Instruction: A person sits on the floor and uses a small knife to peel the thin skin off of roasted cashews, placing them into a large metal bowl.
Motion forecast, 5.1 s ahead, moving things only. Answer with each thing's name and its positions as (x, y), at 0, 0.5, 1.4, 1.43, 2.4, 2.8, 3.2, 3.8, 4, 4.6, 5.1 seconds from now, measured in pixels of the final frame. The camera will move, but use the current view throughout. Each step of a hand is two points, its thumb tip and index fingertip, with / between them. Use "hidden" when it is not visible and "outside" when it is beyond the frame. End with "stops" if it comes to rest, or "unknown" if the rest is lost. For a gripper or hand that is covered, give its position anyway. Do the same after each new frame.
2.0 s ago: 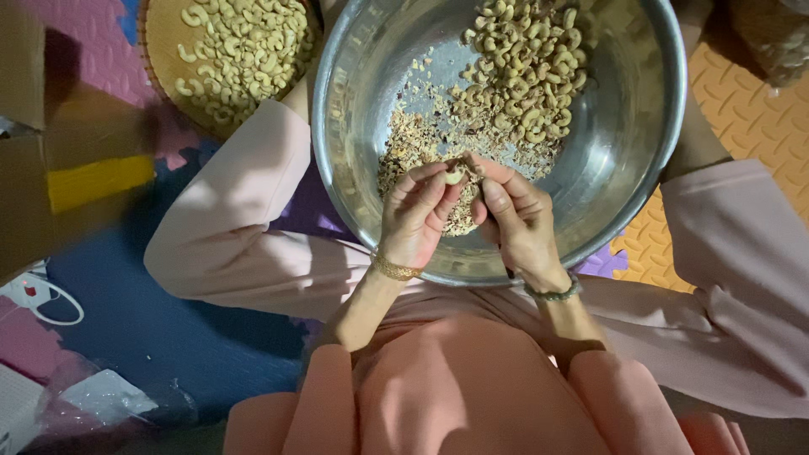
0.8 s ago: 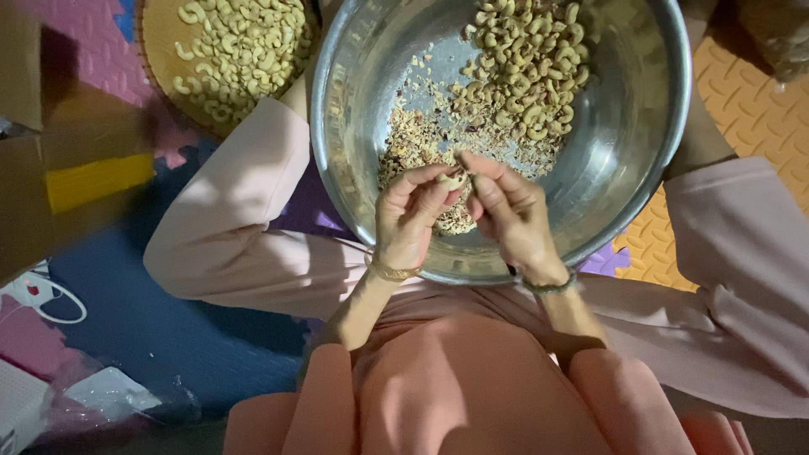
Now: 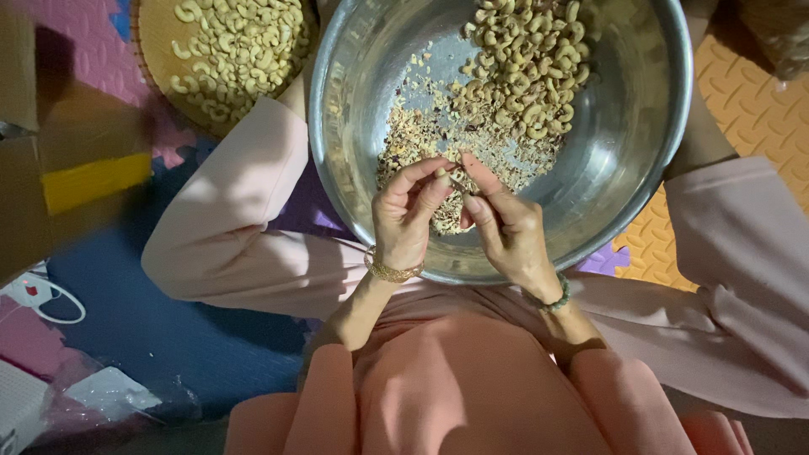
small knife with thin dark handle: (480, 205) (478, 201) (481, 195) (481, 195) (472, 187) (501, 183) (480, 190) (484, 195) (504, 209) (474, 198) (473, 199)
left hand: (443, 188)/(444, 166) (445, 193)/(445, 171) (446, 188)/(445, 162) (446, 190)/(444, 164) (449, 196)/(445, 176) (446, 190)/(444, 163) (449, 190)/(449, 171) (450, 193)/(448, 168) (446, 192)/(445, 165) (444, 194)/(442, 175) (442, 201)/(440, 185)
right hand: (470, 202)/(465, 162) (473, 201)/(467, 168) (477, 197)/(473, 156) (476, 197)/(472, 156) (479, 194)/(469, 166) (503, 186)/(491, 160) (480, 198)/(473, 159) (482, 200)/(470, 162) (495, 199)/(481, 161) (477, 208)/(468, 168) (471, 210)/(462, 172)

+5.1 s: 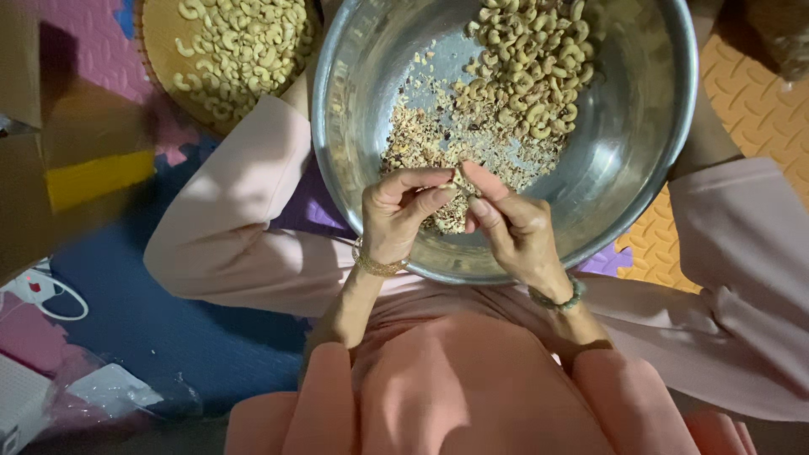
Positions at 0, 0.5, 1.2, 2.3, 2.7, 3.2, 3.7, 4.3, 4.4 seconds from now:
small knife with thin dark handle: (477, 197) (488, 194) (477, 202) (479, 201) (481, 199) (501, 195) (539, 203) (540, 174) hidden
pale cashew nut: (454, 179) (457, 180) (449, 189) (453, 194) (459, 197) (415, 167) hidden hidden hidden
left hand: (445, 199)/(443, 183) (445, 201)/(445, 187) (445, 206)/(441, 181) (451, 212)/(436, 181) (456, 219)/(444, 197) (410, 184)/(401, 174) (354, 227)/(347, 214) (410, 287)/(423, 279) (405, 285)/(419, 277)
right hand: (474, 208)/(465, 171) (490, 196)/(477, 168) (473, 212)/(464, 179) (478, 209)/(468, 173) (483, 198)/(466, 175) (501, 180)/(487, 149) (532, 164)/(523, 137) (534, 149)/(526, 132) (528, 145)/(527, 127)

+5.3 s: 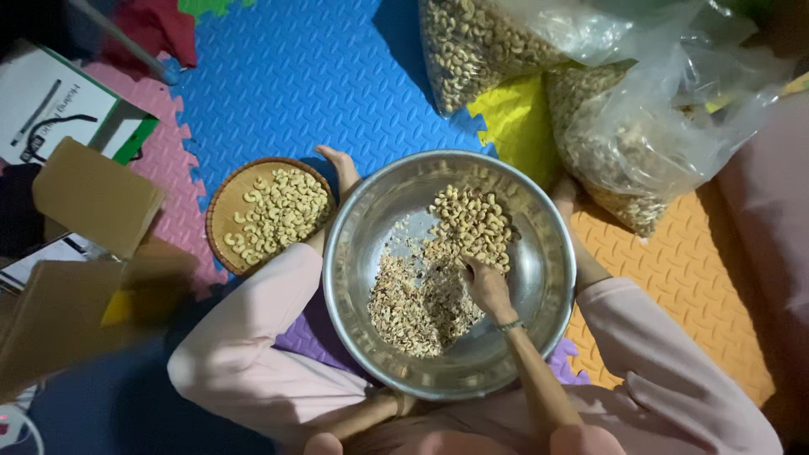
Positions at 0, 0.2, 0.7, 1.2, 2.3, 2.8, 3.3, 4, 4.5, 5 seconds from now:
small knife with thin dark handle: hidden hidden (514, 246) (504, 254) (463, 229) (474, 227) (472, 235) (468, 282) (471, 275) (456, 253)
left hand: (373, 321)/(384, 316) (371, 328)/(381, 324) (401, 294)/(405, 277) (422, 255)/(428, 249) (408, 214)/(411, 215) (443, 189)/(445, 186) (436, 227)/(441, 220) (437, 231)/(441, 228) (432, 235)/(438, 224) (426, 236)/(430, 225)
right hand: (463, 276)/(463, 265) (478, 252)/(477, 249) (465, 214)/(465, 199) (446, 225)/(452, 214) (448, 241)/(457, 234) (457, 228)/(464, 225) (444, 233)/(447, 228) (467, 226)/(453, 223) (462, 250)/(448, 232) (455, 261)/(449, 236)

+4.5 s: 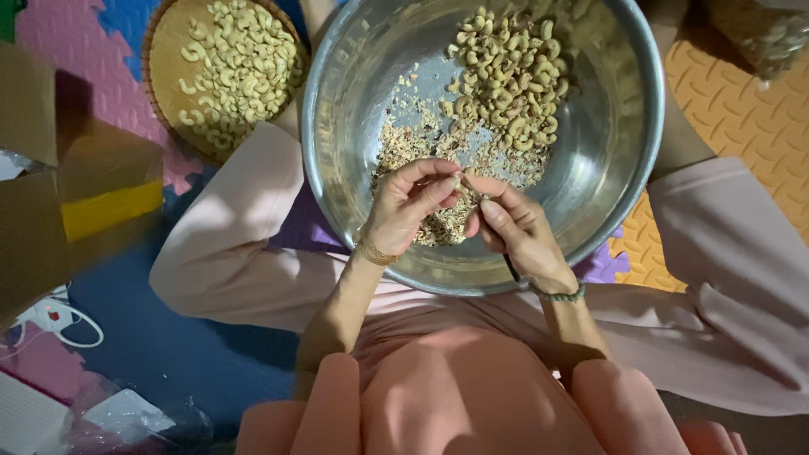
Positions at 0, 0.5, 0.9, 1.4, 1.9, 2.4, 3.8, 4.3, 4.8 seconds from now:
small knife with thin dark handle: (498, 240) (480, 212) (479, 212) (476, 218) (473, 223) (479, 214) (476, 209) (501, 220) (480, 205)
cashew nut with skin patches: (458, 178) (453, 183) (450, 185) (452, 194) (452, 183) (450, 196) (460, 201) (462, 197) (451, 186)
left hand: (450, 189)/(458, 173) (442, 190)/(447, 174) (443, 190)/(447, 176) (441, 197)/(449, 181) (440, 191)/(449, 172) (440, 199)/(450, 183) (448, 206)/(458, 186) (447, 213)/(453, 190) (442, 202)/(451, 185)
right hand: (488, 209)/(470, 183) (478, 223)/(472, 190) (486, 221)/(472, 192) (476, 228)/(464, 196) (477, 230)/(460, 207) (482, 224)/(473, 186) (484, 222)/(475, 188) (495, 215)/(473, 190) (486, 210)/(468, 187)

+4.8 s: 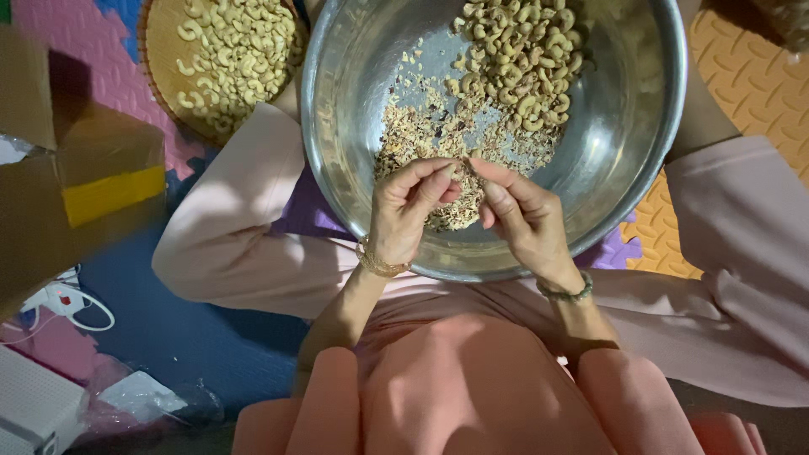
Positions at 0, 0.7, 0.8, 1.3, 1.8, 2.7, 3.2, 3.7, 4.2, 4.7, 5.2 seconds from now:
small knife with thin dark handle: (485, 188) (477, 186) (475, 187) (473, 192) (476, 191) (472, 193) (471, 193) (474, 189) (497, 187) (474, 199) (469, 195)
cashew nut with skin patches: (455, 168) (456, 172) (454, 174) (452, 175) (451, 177) (452, 172) (451, 172) (453, 179) (451, 176) (443, 177) (442, 179)
left hand: (445, 185)/(454, 168) (450, 185)/(458, 167) (450, 186)/(455, 170) (446, 186)/(445, 175) (445, 187)/(450, 171) (440, 185)/(451, 163) (443, 186)/(452, 162) (445, 192)/(453, 164) (446, 199)/(454, 169) (444, 190)/(445, 171) (446, 190)/(439, 176)
right hand: (492, 194)/(473, 169) (479, 196)/(469, 162) (478, 196)/(467, 162) (476, 202)/(466, 172) (484, 200)/(467, 180) (480, 203)/(464, 179) (473, 201)/(459, 174) (480, 197)/(462, 178) (502, 191)/(483, 171) (481, 207)/(464, 182) (476, 206)/(461, 178)

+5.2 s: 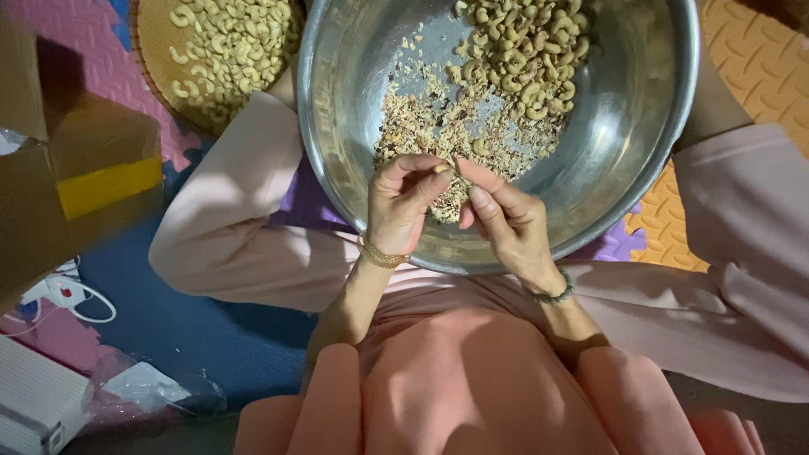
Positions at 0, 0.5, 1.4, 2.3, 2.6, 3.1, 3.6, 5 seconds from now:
left hand: (446, 181)/(439, 167) (442, 186)/(431, 175) (445, 193)/(438, 180) (443, 186)/(440, 163) (446, 186)/(443, 163) (448, 191)/(448, 168) (450, 185)/(453, 162) (443, 181)/(452, 154)

